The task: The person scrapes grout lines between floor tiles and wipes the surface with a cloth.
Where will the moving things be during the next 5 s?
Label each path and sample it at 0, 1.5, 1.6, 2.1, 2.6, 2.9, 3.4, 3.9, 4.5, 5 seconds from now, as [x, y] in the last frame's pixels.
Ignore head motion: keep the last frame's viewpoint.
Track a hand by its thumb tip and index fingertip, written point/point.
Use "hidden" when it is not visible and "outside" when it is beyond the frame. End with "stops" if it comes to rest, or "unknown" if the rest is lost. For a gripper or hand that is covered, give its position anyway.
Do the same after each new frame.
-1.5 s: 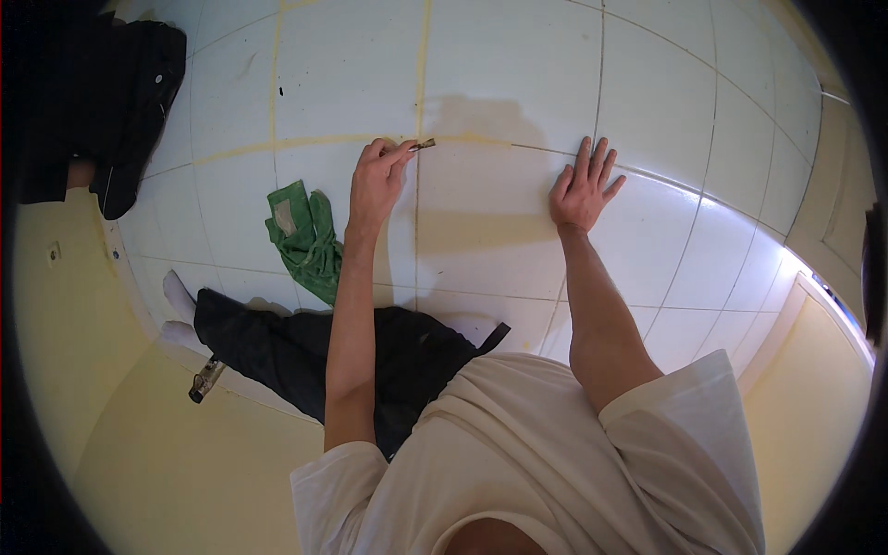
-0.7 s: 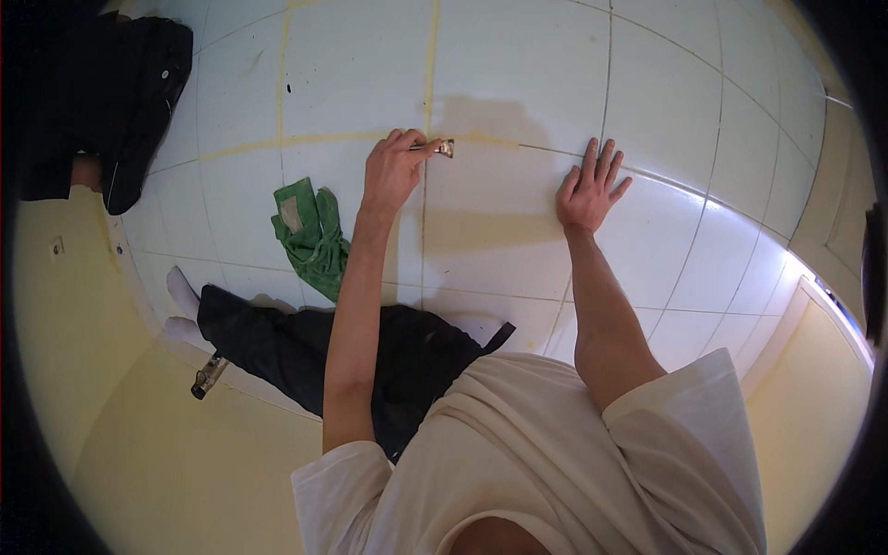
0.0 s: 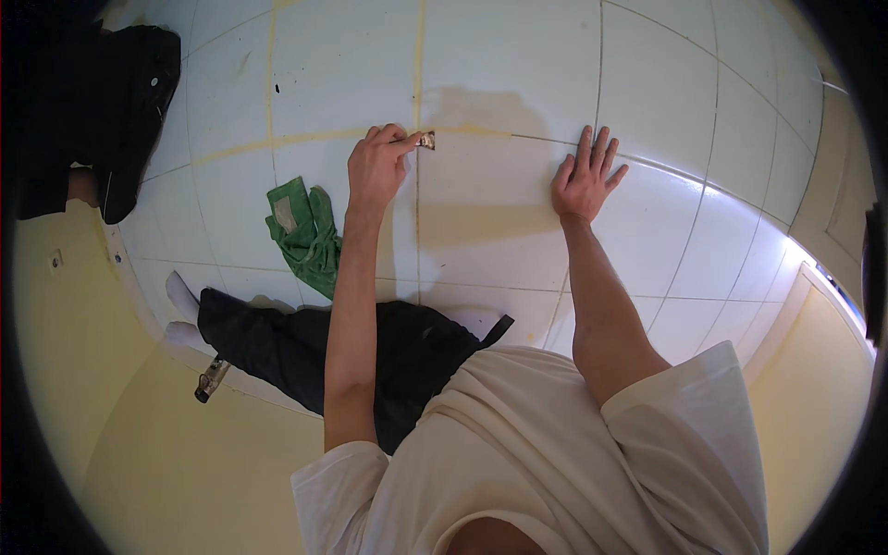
small metal scraper tool: [419, 140] [489, 141] [465, 139] [426, 120] [441, 114] [441, 113] [430, 106] [437, 108] [463, 112] [456, 113]
left hand: [401, 150]/[421, 138] [473, 150]/[493, 141] [450, 151]/[467, 141] [424, 125]/[423, 117] [440, 117]/[440, 115] [440, 117]/[438, 115] [426, 110]/[429, 107] [432, 112]/[434, 110] [454, 112]/[453, 111] [450, 115]/[447, 117]

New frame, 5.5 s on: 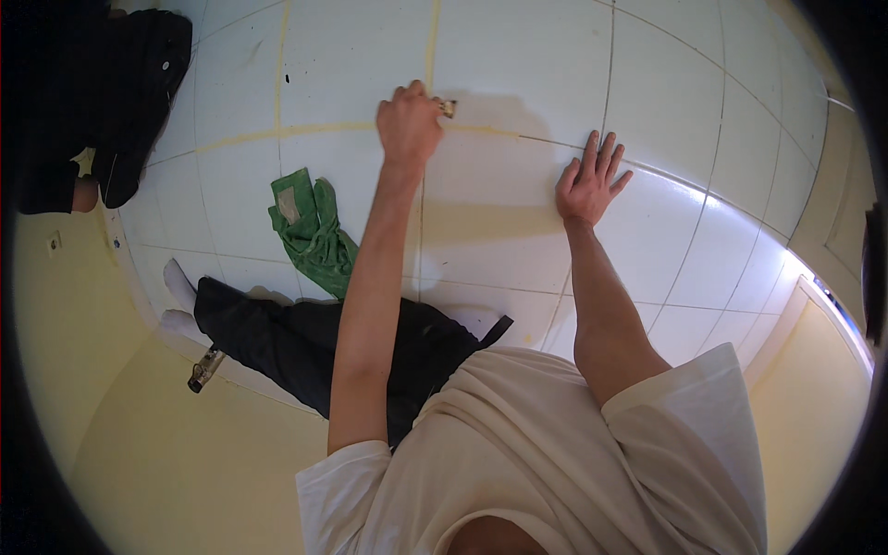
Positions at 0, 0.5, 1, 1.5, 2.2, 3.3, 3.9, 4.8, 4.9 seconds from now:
small metal scraper tool: [441, 107] [446, 110] [454, 116] [466, 117] [491, 118] [499, 123] [485, 116] [516, 183] [521, 182]
left hand: [435, 112]/[440, 110] [440, 114]/[443, 112] [453, 118]/[451, 119] [459, 121]/[462, 119] [478, 117]/[475, 115] [487, 117]/[484, 113] [476, 117]/[477, 115] [516, 194]/[509, 184] [520, 191]/[513, 183]

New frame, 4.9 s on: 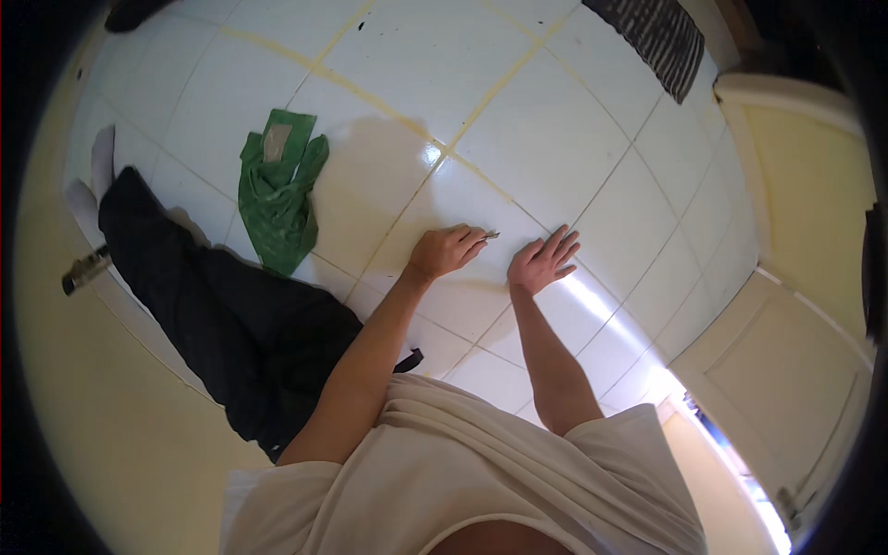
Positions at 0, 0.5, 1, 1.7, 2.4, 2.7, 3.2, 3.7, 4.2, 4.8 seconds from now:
small metal scraper tool: [487, 236] [492, 234] [490, 231] [479, 225] [459, 192] [452, 175] [448, 135] [468, 154] stops
left hand: [482, 243]/[480, 233] [490, 243]/[483, 233] [486, 240]/[482, 229] [477, 235]/[475, 224] [456, 202]/[450, 198] [448, 188]/[446, 179] [439, 134]/[436, 134] [450, 147]/[452, 156] stops
right hand: [539, 239]/[567, 227] [541, 239]/[571, 225] [513, 247]/[540, 220] stops

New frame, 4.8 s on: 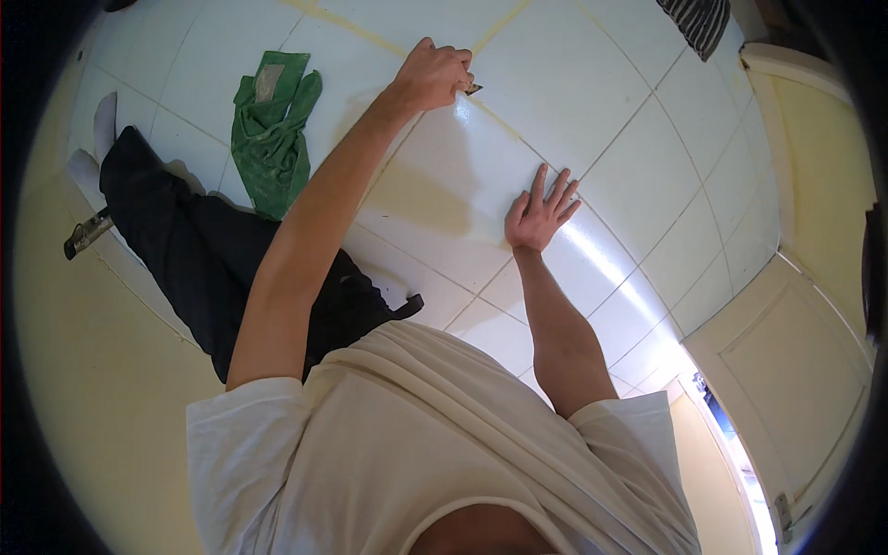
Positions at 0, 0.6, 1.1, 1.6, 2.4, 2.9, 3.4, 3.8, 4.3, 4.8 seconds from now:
small metal scraper tool: [470, 89] [457, 81] [486, 103] [512, 142] [467, 104] [487, 119] [503, 135] [511, 146] [491, 124] [489, 122]
left hand: [454, 87]/[463, 94] [439, 83]/[452, 87] [466, 99]/[478, 106] [500, 134]/[510, 140] [441, 99]/[469, 109] [466, 108]/[492, 121] [484, 122]/[502, 139] [496, 137]/[508, 152] [470, 114]/[490, 128] [468, 114]/[486, 127]

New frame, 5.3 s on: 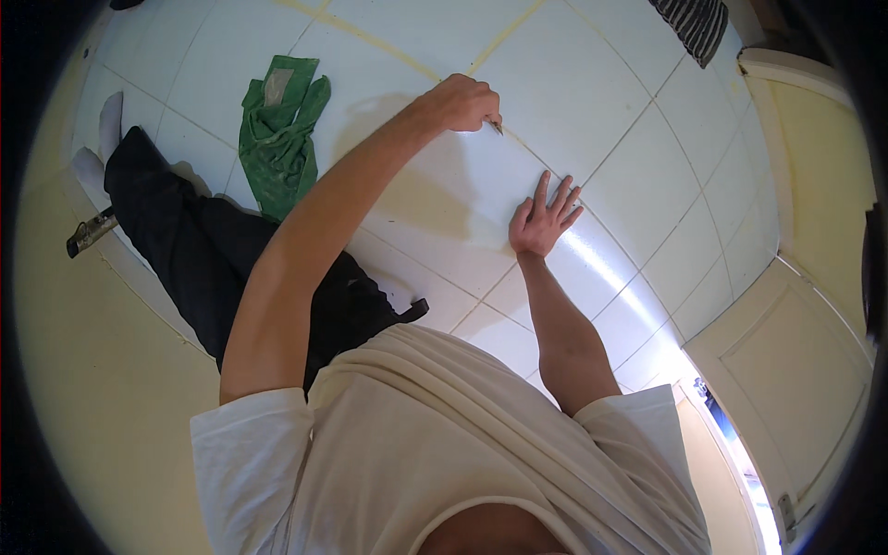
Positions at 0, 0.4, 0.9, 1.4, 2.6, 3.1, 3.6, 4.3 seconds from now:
small metal scraper tool: [495, 125] [509, 135] [509, 135] [529, 157] [523, 147] [481, 111] [461, 97] [465, 98]
left hand: [472, 111]/[498, 124] [489, 120]/[510, 130] [482, 126]/[508, 137] [504, 149]/[529, 157] [496, 146]/[518, 150] [455, 111]/[485, 115] [432, 100]/[461, 98] [462, 96]/[459, 95]

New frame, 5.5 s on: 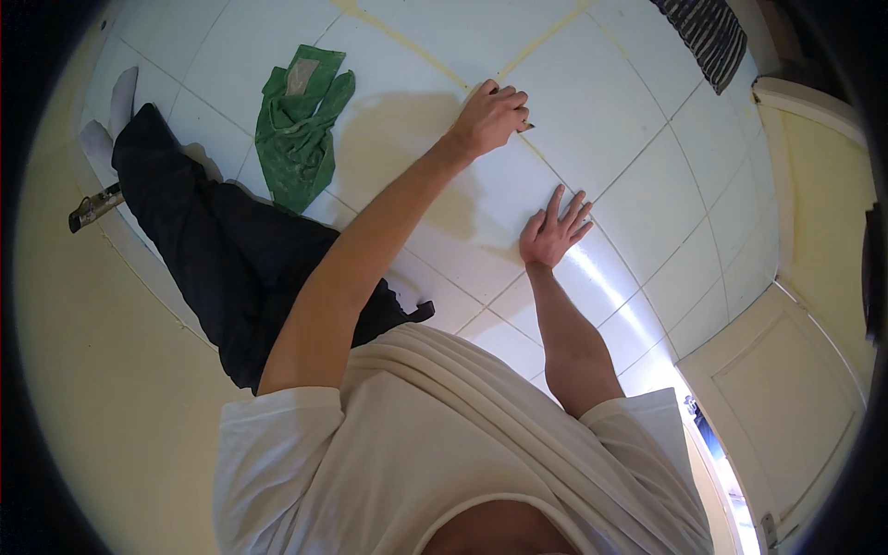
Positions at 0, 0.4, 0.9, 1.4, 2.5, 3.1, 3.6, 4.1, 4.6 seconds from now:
small metal scraper tool: [524, 126] [512, 113] [481, 88] [531, 144] [514, 135] [534, 152] [493, 112] stops
left hand: [517, 121]/[517, 120] [508, 114]/[509, 115] [479, 87]/[476, 87] [525, 144]/[531, 145] [498, 123]/[507, 133] [518, 140]/[525, 145] [481, 108]/[487, 111] [476, 108]/[485, 109] [476, 129]/[485, 118]

